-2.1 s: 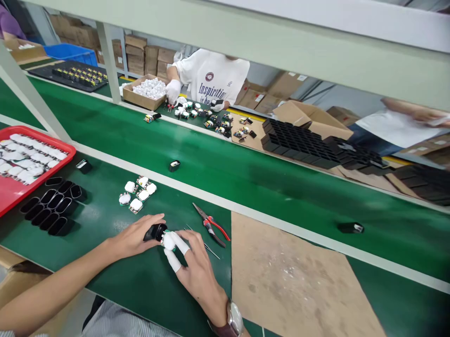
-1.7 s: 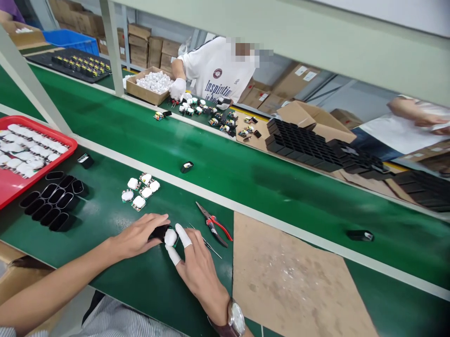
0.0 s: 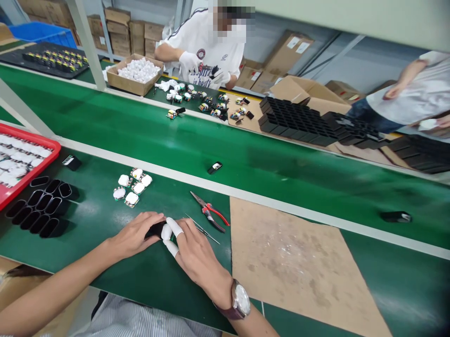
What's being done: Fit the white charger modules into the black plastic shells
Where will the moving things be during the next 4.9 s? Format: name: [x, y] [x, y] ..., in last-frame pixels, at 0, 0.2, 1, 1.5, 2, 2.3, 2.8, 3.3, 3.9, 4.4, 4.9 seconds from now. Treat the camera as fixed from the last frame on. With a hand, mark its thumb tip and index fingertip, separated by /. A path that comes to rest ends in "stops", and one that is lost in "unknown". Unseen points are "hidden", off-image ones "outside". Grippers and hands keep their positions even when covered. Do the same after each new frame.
white charger module: [166, 231] [166, 231] [166, 234] [162, 234] [157, 228] stops
metal tweezers: [204, 230] [204, 230] [204, 230] [204, 230] [204, 230] [204, 230] [204, 230] [190, 222] [170, 233] [174, 230] [166, 227]
left hand: [158, 234]/[165, 215] [158, 234]/[165, 214] [159, 236]/[166, 218] [159, 240]/[165, 217] [155, 236]/[161, 224] [154, 236]/[159, 235] [156, 237]/[154, 240] [156, 236]/[155, 238] [154, 234]/[157, 222] stops
right hand: [177, 238]/[168, 228] [175, 238]/[167, 225] [180, 241]/[171, 238] [170, 243]/[168, 240] [191, 234]/[190, 219] [184, 239]/[177, 226] [166, 236]/[157, 230] [193, 236]/[189, 222] [189, 246]/[181, 248] [183, 242]/[180, 242] [178, 234]/[178, 242]

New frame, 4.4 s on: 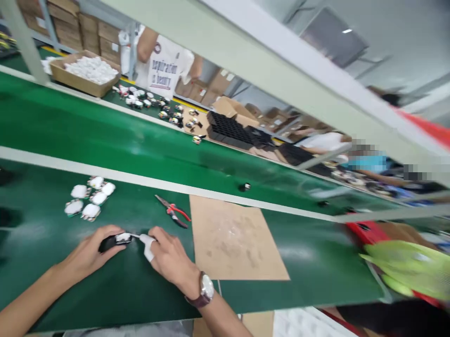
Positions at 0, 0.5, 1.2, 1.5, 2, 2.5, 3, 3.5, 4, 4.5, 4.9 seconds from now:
black plastic shell: [112, 242] [103, 242] [102, 243] [103, 243] [101, 243] [100, 243] [99, 243] [100, 243] [99, 244] [100, 243] [111, 239]
white charger module: [123, 238] [105, 237] [103, 238] [103, 238] [99, 237] [99, 238] [96, 239] [96, 239] [97, 240] stops
metal tweezers: [138, 237] [121, 235] [124, 237] [123, 238] [118, 236] [112, 239] [113, 238] [116, 237] [115, 236] [117, 238] [140, 224]
left hand: [118, 246]/[117, 229] [119, 248]/[118, 229] [118, 248]/[118, 228] [119, 249]/[118, 229] [119, 249]/[118, 228] [119, 249]/[119, 228] [119, 249]/[119, 228] [120, 248]/[118, 228] [119, 249]/[118, 228] [119, 249]/[119, 229] [119, 249]/[126, 239]
right hand: [149, 247]/[146, 247] [143, 240]/[143, 249] [155, 243]/[150, 253] [154, 251]/[146, 257] [144, 244]/[141, 253] [144, 243]/[142, 255] [144, 241]/[144, 255] [148, 242]/[146, 256] [147, 241]/[144, 253] [149, 244]/[147, 255] [160, 228]/[152, 225]

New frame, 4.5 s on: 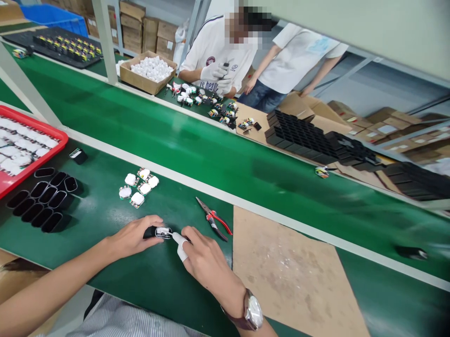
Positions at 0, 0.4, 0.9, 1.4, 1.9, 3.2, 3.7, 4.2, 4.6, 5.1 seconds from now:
black plastic shell: [153, 232] [164, 233] [169, 235] [166, 208] [150, 147] [223, 175] stops
white charger module: [162, 231] [169, 233] [185, 241] hidden hidden [225, 173] stops
black plastic shell: [71, 184] [71, 184] [71, 184] [71, 184] [71, 184] [114, 201] [138, 211] [159, 219] [157, 224] [157, 225]
white charger module: [153, 182] [153, 182] [153, 182] [153, 182] [153, 182] [168, 195] [175, 210] [176, 224] [176, 232] [180, 232]
white charger module: [145, 188] [145, 188] [145, 188] [145, 188] [145, 188] [159, 196] [155, 196] stops
metal tweezers: [172, 234] [190, 225] [211, 231] stops
left hand: [159, 240]/[162, 221] [161, 240]/[168, 234] [161, 236]/[160, 235] [148, 194]/[146, 198] [155, 142]/[152, 141] [119, 207]/[112, 212] [152, 217]/[150, 216] [158, 232]/[157, 233] [161, 233]/[166, 214] [160, 233]/[166, 210]
right hand: [190, 245]/[187, 256] [201, 232]/[192, 227] [174, 241]/[170, 228] [203, 237]/[193, 228] [209, 239]/[199, 227] [169, 203]/[166, 199] [173, 215]/[174, 211] [177, 229]/[176, 215] [175, 241]/[175, 218] [182, 239]/[181, 223]

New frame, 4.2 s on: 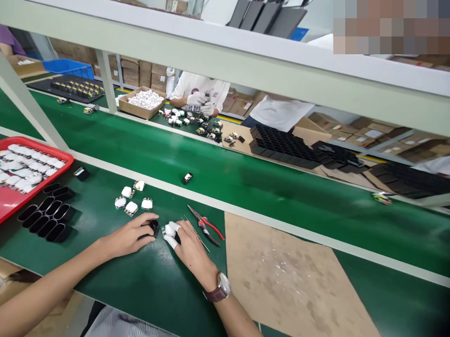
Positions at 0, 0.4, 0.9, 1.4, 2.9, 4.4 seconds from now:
black plastic shell: [153, 226] [151, 231] [151, 231] [152, 236] [152, 238] [148, 239]
white charger module: [169, 230] [169, 236] [170, 235] [163, 238] [156, 236] [157, 237]
left hand: [152, 237]/[151, 239] [155, 239]/[159, 221] [155, 240]/[159, 217] [159, 244]/[161, 229] [158, 247]/[163, 233] [155, 245]/[157, 230]
right hand: [170, 235]/[169, 222] [168, 247]/[167, 224] [173, 242]/[171, 227] [168, 247]/[167, 227] [162, 248]/[159, 237] [163, 246]/[155, 233]

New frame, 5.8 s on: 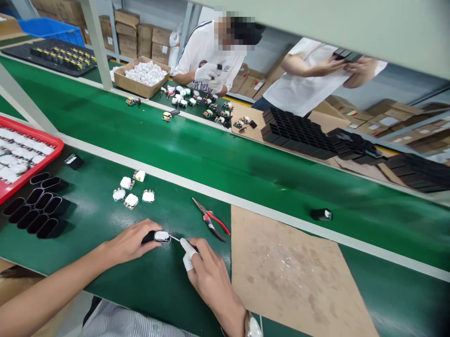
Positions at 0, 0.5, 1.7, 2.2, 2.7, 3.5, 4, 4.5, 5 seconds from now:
black plastic shell: [153, 237] [153, 237] [165, 237] [164, 237] [189, 239] [185, 190] [183, 157] stops
white charger module: [162, 236] [161, 236] [164, 228] hidden hidden hidden [183, 154] stops
black plastic shell: [53, 204] [53, 204] [53, 204] [53, 204] [53, 204] [53, 204] [53, 204] [53, 204] [41, 209]
white charger module: [148, 196] [148, 196] [148, 196] [148, 196] [148, 196] [148, 196] [148, 196] [148, 196] [161, 211]
metal tweezers: [178, 240] [175, 238] [204, 229] stops
left hand: [158, 243]/[162, 229] [158, 243]/[161, 229] [159, 238]/[161, 233] [158, 231]/[161, 229] [186, 232]/[183, 227] unknown
right hand: [195, 256]/[186, 259] [191, 251]/[181, 257] [185, 244]/[185, 224] [165, 249]/[171, 226] [192, 261]/[216, 237] [193, 243]/[200, 225] [210, 235]/[206, 229] [170, 213]/[166, 202] [161, 216]/[161, 202]

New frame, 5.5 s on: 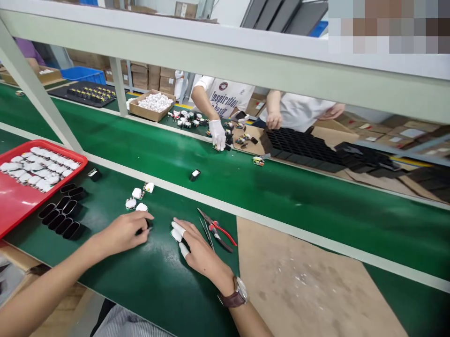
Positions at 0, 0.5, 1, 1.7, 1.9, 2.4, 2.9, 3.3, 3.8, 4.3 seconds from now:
black plastic shell: [143, 226] [162, 226] [162, 231] [162, 233] [162, 237] [158, 241] [168, 236] [169, 224] [150, 164] [158, 169]
white charger module: [176, 234] [180, 237] [175, 235] [170, 233] [170, 235] [169, 234] [169, 233] [166, 209] [162, 185] [158, 166]
left hand: [144, 227]/[142, 232] [165, 242]/[167, 212] [164, 239]/[171, 215] [164, 239]/[173, 217] [164, 243]/[175, 220] [163, 243]/[170, 240] [166, 242]/[170, 245] [166, 220]/[162, 224] [155, 162]/[153, 161] [88, 190]/[76, 191]
right hand: [183, 242]/[172, 227] [183, 243]/[186, 224] [183, 244]/[181, 228] [177, 243]/[171, 232] [175, 244]/[169, 232] [174, 245]/[168, 234] [181, 243]/[176, 228] [213, 250]/[205, 240] [208, 257]/[195, 245] [151, 228]/[150, 213]

